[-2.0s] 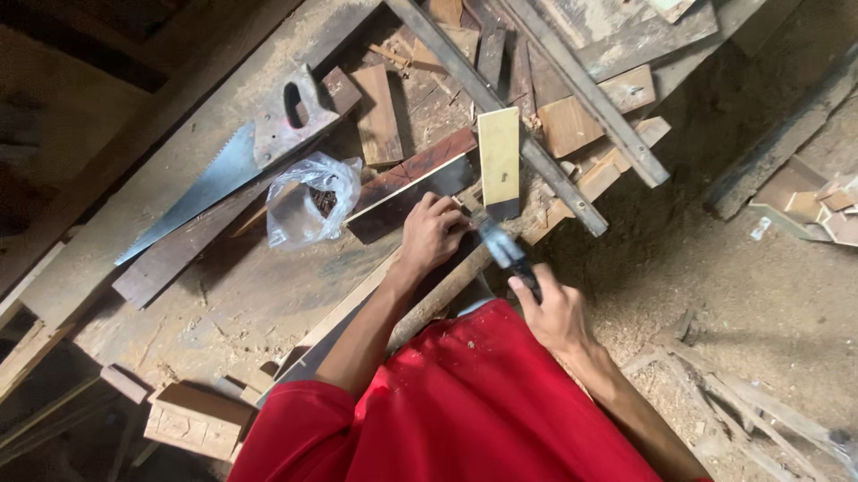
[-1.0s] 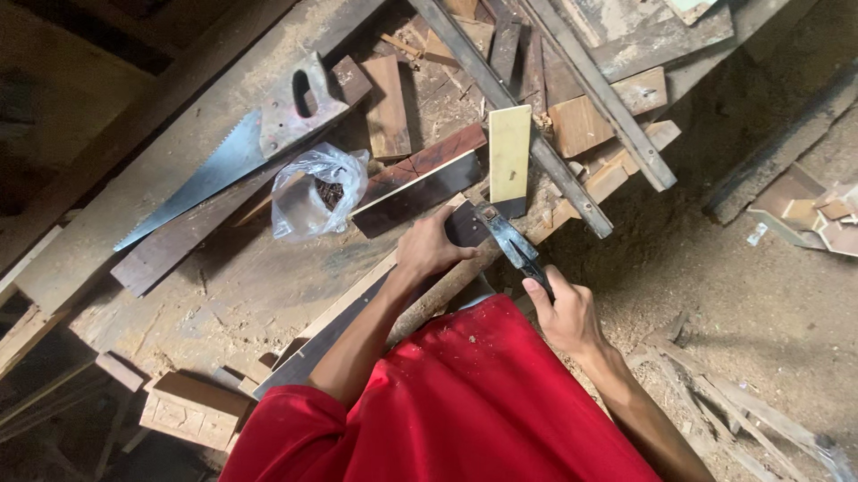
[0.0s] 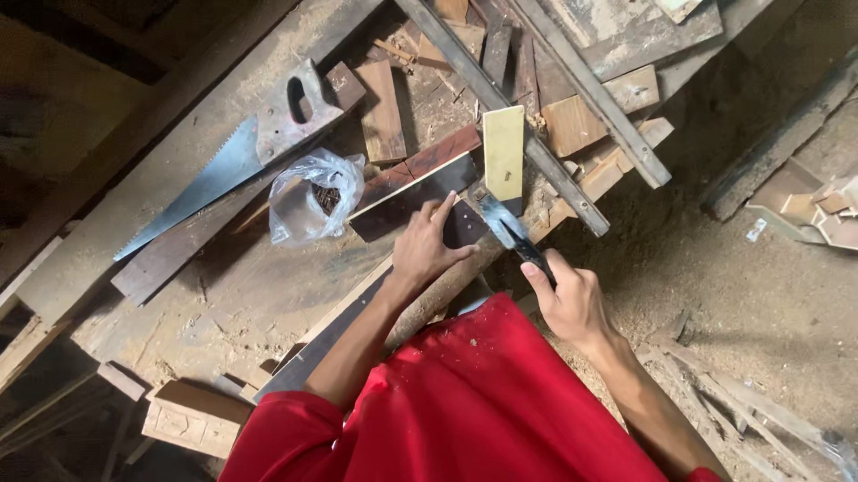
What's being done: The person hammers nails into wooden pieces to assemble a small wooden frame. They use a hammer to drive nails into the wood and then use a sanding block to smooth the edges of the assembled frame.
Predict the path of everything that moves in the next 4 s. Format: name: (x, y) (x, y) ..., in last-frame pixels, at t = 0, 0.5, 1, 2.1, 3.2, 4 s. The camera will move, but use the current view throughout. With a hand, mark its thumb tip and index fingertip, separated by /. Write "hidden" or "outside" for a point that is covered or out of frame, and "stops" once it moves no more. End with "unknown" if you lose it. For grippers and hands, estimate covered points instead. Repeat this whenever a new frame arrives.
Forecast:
claw hammer with black handle: (523, 246) (529, 241) (518, 255) (527, 262) (523, 268) (536, 282)
left hand: (476, 248)/(452, 195) (470, 228)/(477, 206) (472, 227)/(476, 219) (467, 230)/(478, 211) (484, 239)/(467, 193) (486, 241)/(462, 189)
right hand: (530, 267)/(541, 274) (536, 267)/(539, 280) (526, 275)/(529, 284) (536, 283)/(533, 279) (526, 287)/(526, 277) (536, 289)/(531, 273)

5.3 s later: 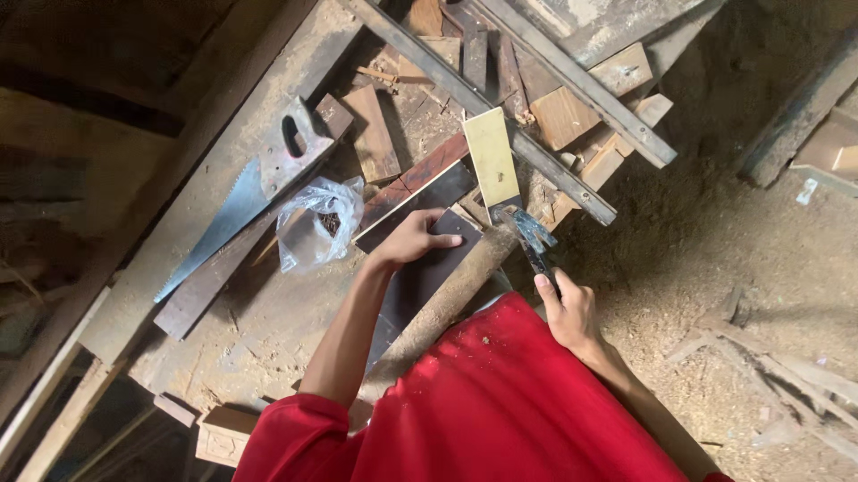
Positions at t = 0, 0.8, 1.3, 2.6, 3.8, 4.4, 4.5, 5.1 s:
claw hammer with black handle: (538, 258) (526, 262) (485, 213) (518, 263) (522, 264) (521, 248) (531, 253) (533, 253)
long wooden frame: (406, 297) (409, 292) (405, 279) (402, 288) (389, 288) (382, 285) (377, 301) (383, 298)
left hand: (460, 241)/(463, 231) (455, 236)/(456, 229) (455, 236)/(454, 236) (459, 231)/(457, 213) (464, 235)/(460, 205) stops
right hand: (542, 277)/(543, 287) (525, 281)/(526, 299) (480, 241)/(482, 214) (526, 280)/(528, 284) (526, 271)/(532, 269) (532, 270)/(540, 274) (533, 266)/(543, 259) (535, 266)/(543, 264)

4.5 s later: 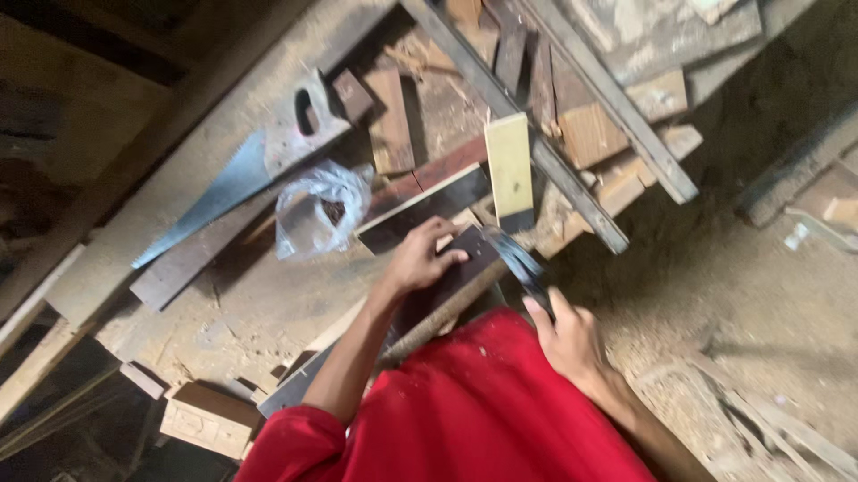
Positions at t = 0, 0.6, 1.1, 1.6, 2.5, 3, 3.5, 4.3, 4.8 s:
claw hammer with black handle: (532, 281) (534, 281) (522, 275) (521, 274) (518, 282) (542, 266) (555, 251) (561, 235) (535, 232)
long wooden frame: (369, 315) (375, 312) (368, 313) (373, 299) (398, 292) (385, 302) (376, 275) (360, 278) (390, 312)
left hand: (470, 246)/(467, 215) (468, 248)/(468, 216) (469, 244)/(464, 209) (463, 242)/(460, 208) (465, 211)/(476, 211) (474, 229)/(458, 206) (427, 214)/(430, 177) (447, 275)/(446, 262) (455, 262)/(451, 236)
right hand: (533, 296)/(543, 288) (535, 296)/(542, 292) (531, 295)/(542, 294) (524, 293)/(541, 283) (531, 302)/(536, 307) (539, 290)/(548, 291) (556, 277)/(557, 292) (562, 259)/(564, 280) (531, 250)/(544, 269)

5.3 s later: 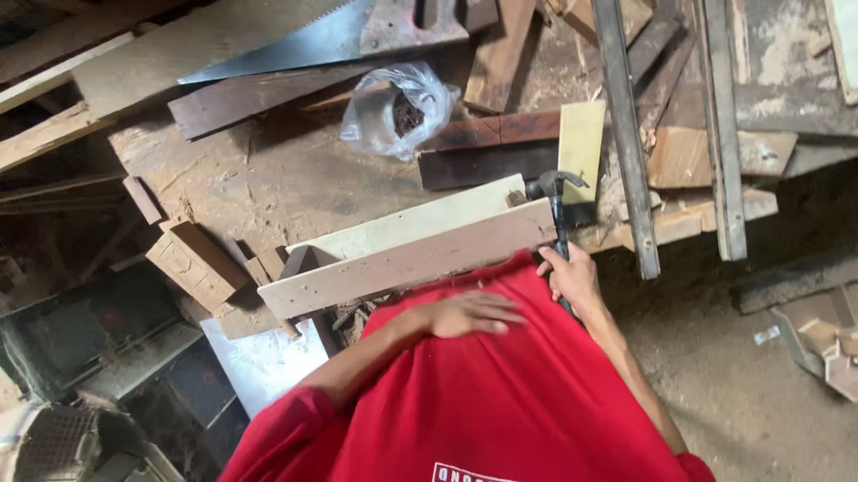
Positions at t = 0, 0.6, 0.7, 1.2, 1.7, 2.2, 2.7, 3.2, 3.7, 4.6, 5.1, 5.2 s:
claw hammer with black handle: (560, 230) (548, 224) (555, 223) (579, 215) (577, 226) (587, 213) (587, 231) (570, 286) (446, 264) (261, 296) (334, 253) (368, 245)
long wooden frame: (406, 252) (406, 252) (402, 255) (396, 251) (403, 263) (413, 243) (412, 237) (403, 245) (421, 241) (396, 246) (376, 259) (364, 264)
left hand: (500, 331)/(518, 322) (471, 273)/(478, 259) (480, 257)/(474, 211) (479, 251)/(504, 203) (453, 297)/(456, 235) (354, 272)/(366, 227) (385, 269)/(361, 218) (361, 242)/(350, 228) (264, 234)/(271, 227) (264, 222)/(294, 212) (321, 249)/(293, 226) (358, 286)/(331, 238)
right hand: (544, 251)/(542, 256) (538, 246)/(537, 250) (540, 246)/(537, 249) (550, 232)/(561, 232) (546, 248)/(560, 252) (558, 229)/(570, 234) (562, 245)/(572, 257) (568, 299)/(572, 304) (462, 278)/(470, 274) (307, 299)/(328, 289) (374, 260)/(397, 274) (407, 255)/(424, 277)

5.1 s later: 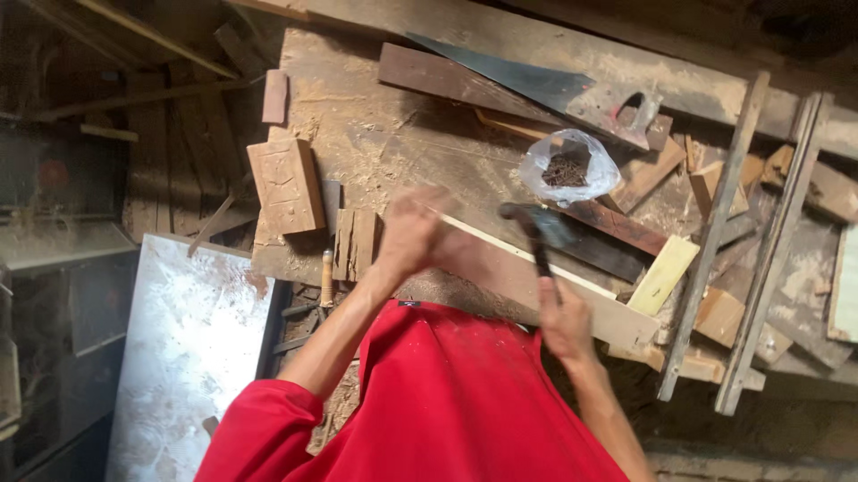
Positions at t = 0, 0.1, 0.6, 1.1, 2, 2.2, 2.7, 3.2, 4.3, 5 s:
claw hammer with black handle: (542, 254) (577, 264) (600, 327) (549, 344) (555, 306) (555, 306) (555, 306) (555, 306) hidden hidden
long wooden frame: (534, 274) (529, 274) (510, 249) (510, 249) (522, 236) (525, 235) (537, 239) stops
short pale yellow board with dark block: (664, 277) (664, 277) (664, 277) (664, 277) (664, 277) (667, 279) (655, 281) (708, 291) (686, 286) (696, 275)
left hand: (462, 239)/(453, 207) (474, 287)/(498, 237) (461, 201)/(479, 201) (493, 272)/(503, 253) (475, 265)/(488, 248) (493, 277)/(503, 248) (563, 292)/(569, 265) (677, 317)/(681, 285) (656, 315)/(657, 282) (669, 272)/(650, 270)
right hand: (545, 276)/(540, 296) (577, 286)/(567, 309) (589, 349)/(580, 365) (553, 366)/(549, 360) (622, 314)/(630, 313) (629, 301)/(675, 294) (634, 301)/(669, 295) (680, 312)/(671, 279) (661, 344)/(614, 315) (610, 335)/(627, 262)

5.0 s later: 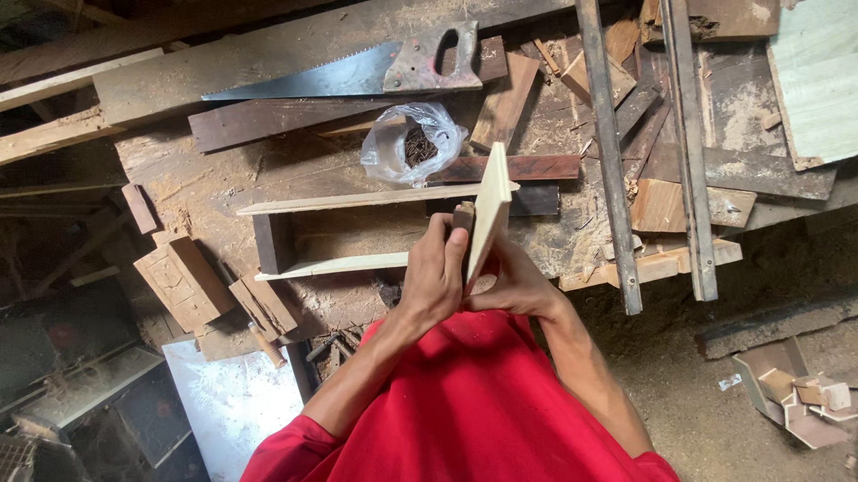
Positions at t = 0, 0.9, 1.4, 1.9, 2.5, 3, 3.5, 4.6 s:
short pale yellow board with dark block: (488, 217) (478, 251) (429, 262) (442, 258) (436, 247) (432, 256) (424, 239) (432, 258)
left hand: (459, 226)/(462, 226) (460, 226)/(452, 236) (414, 221)/(421, 227) (450, 235)/(434, 226) (428, 226)/(427, 221) (416, 229)/(416, 232) (406, 203)/(424, 216) (413, 229)/(443, 236)
right hand: (461, 305)/(459, 220) (447, 297)/(470, 224) (462, 304)/(467, 219) (438, 313)/(450, 233) (438, 308)/(447, 222) (425, 301)/(440, 240) (441, 292)/(449, 237) (494, 229)/(514, 169)

